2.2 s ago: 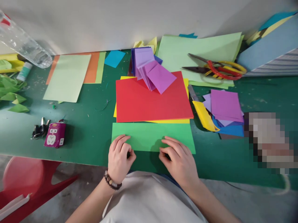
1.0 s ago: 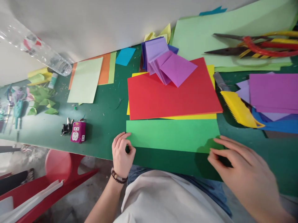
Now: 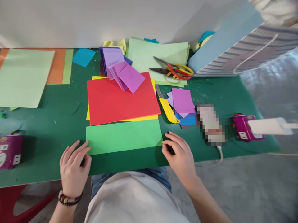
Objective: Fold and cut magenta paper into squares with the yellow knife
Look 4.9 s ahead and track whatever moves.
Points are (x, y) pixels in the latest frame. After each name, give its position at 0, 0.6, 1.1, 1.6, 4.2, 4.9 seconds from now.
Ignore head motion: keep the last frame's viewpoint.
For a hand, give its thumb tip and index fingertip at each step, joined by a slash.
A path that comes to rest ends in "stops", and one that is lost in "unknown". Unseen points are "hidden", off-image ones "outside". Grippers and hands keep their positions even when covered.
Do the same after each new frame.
folded bright green paper: (126, 137) (127, 137) (127, 137) (127, 137) (129, 146) (129, 147)
left hand: (88, 154)/(92, 149) (103, 152)/(108, 149) (119, 150)/(122, 153) (98, 154)/(103, 153) (70, 162)/(60, 159) (82, 149)/(79, 148)
right hand: (165, 145)/(164, 144) (147, 147)/(146, 150) (129, 151)/(128, 154) (127, 152)/(126, 155) unknown

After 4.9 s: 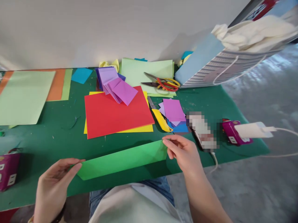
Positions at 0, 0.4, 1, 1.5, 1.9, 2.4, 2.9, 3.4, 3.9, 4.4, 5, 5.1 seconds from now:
folded bright green paper: (127, 159) (129, 154) (129, 157) (129, 157) (129, 157) (129, 157) (128, 156) (130, 155) (129, 156) (131, 158) (130, 157) (128, 158)
left hand: (81, 164)/(78, 163) (87, 182)/(96, 185) (116, 145)/(116, 147) (117, 144)/(117, 147) (112, 144)/(115, 148) (109, 146)/(112, 150) (104, 146)/(106, 152) (100, 147)/(102, 152) (94, 149)/(96, 155) (87, 155)/(90, 159) (104, 163)/(101, 154) (125, 174)/(120, 151)
right hand: (163, 140)/(162, 140) (168, 153)/(168, 151) (134, 142)/(134, 142) (124, 142)/(126, 146) (130, 140)/(130, 144) (138, 139)/(138, 143) (144, 135)/(144, 139) (153, 134)/(153, 138) (158, 133)/(160, 136) (158, 135)/(161, 136) (155, 136)/(157, 133) (153, 139)/(156, 136)

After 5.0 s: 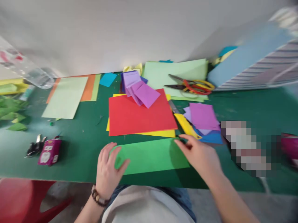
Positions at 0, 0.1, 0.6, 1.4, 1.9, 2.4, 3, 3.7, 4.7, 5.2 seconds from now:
folded bright green paper: (149, 157) (147, 158) (133, 163) (128, 159) (132, 157) (130, 156) (129, 154) (129, 154) (129, 156) (133, 159)
yellow utility knife: (183, 123) (183, 123) (184, 120) (203, 169) (189, 158) (186, 156) (186, 156) (187, 155) (184, 154) (182, 155)
left hand: (125, 158)/(122, 149) (143, 172)/(140, 150) (130, 174)/(135, 167) (124, 168)/(132, 162) (150, 176)/(151, 157) (162, 187)/(164, 159) (167, 186)/(164, 161) (168, 185)/(165, 160) (169, 193)/(165, 160) (176, 198)/(169, 163)
right hand: (178, 141)/(181, 138) (176, 144)/(180, 142) (185, 126)/(189, 118) (206, 171)/(197, 161) (189, 160)/(182, 154) (190, 160)/(182, 154) (189, 160)/(183, 155) (192, 160)/(185, 154) (189, 158)/(183, 151) (186, 159)/(180, 152)

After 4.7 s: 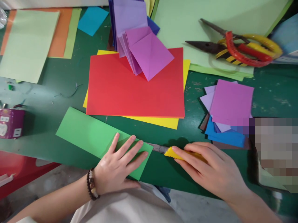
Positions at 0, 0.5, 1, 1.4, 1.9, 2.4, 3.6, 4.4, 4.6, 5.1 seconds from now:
folded bright green paper: (105, 142) (109, 147) (109, 146) (109, 147) (112, 147) (116, 150) (116, 150) (116, 150) (119, 151) (120, 151)
yellow utility knife: (175, 153) (172, 153) (170, 153) (174, 152) (172, 153) (173, 153) (167, 150) (169, 150) (173, 153) (169, 151)
left hand: (142, 188)/(148, 154) (148, 198)/(151, 159) (141, 180)/(146, 154) (142, 181)/(146, 154) (144, 186)/(148, 157) (142, 177)/(144, 153) (142, 179)/(142, 149) (142, 180)/(143, 151) (143, 181)/(144, 149) (142, 181)/(140, 146)
right hand: (179, 155)/(175, 147) (175, 156)/(171, 148) (174, 155)/(169, 148) (178, 154)/(173, 147) (176, 155)/(171, 148) (174, 155)/(169, 149) (170, 152)/(163, 146) (172, 152)/(168, 146) (176, 155)/(172, 148) (176, 153)/(168, 146)

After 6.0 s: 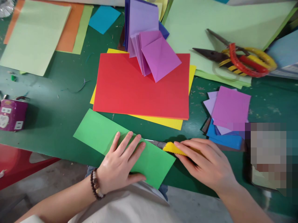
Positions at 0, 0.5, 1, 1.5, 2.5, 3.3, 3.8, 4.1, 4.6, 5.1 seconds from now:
folded bright green paper: (125, 149) (125, 149) (125, 149) (133, 155) (135, 155) (133, 154) (131, 153) (132, 155) (135, 156) (133, 159)
yellow utility knife: (173, 148) (168, 147) (168, 146) (176, 152) (172, 150) (173, 149) (172, 149) (171, 149) (172, 149) (167, 147)
right hand: (180, 151)/(175, 142) (173, 150)/(167, 142) (174, 149)/(169, 141) (182, 154)/(177, 147) (177, 152)/(173, 146) (177, 152)/(175, 145) (176, 151)/(172, 143) (176, 151)/(173, 143) (177, 151)/(172, 145) (171, 149)/(166, 144)

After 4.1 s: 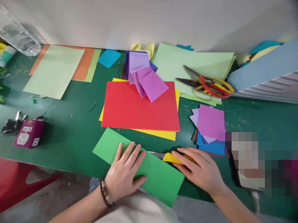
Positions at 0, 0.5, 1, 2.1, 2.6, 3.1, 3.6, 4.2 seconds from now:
yellow utility knife: (172, 158) (172, 158) (168, 156) (166, 155) (168, 155) (164, 153) stops
right hand: (176, 160)/(173, 152) (176, 159)/(171, 153) (171, 158)/(167, 153) (171, 157)/(166, 153) (173, 157)/(167, 153) (169, 155)/(163, 150) stops

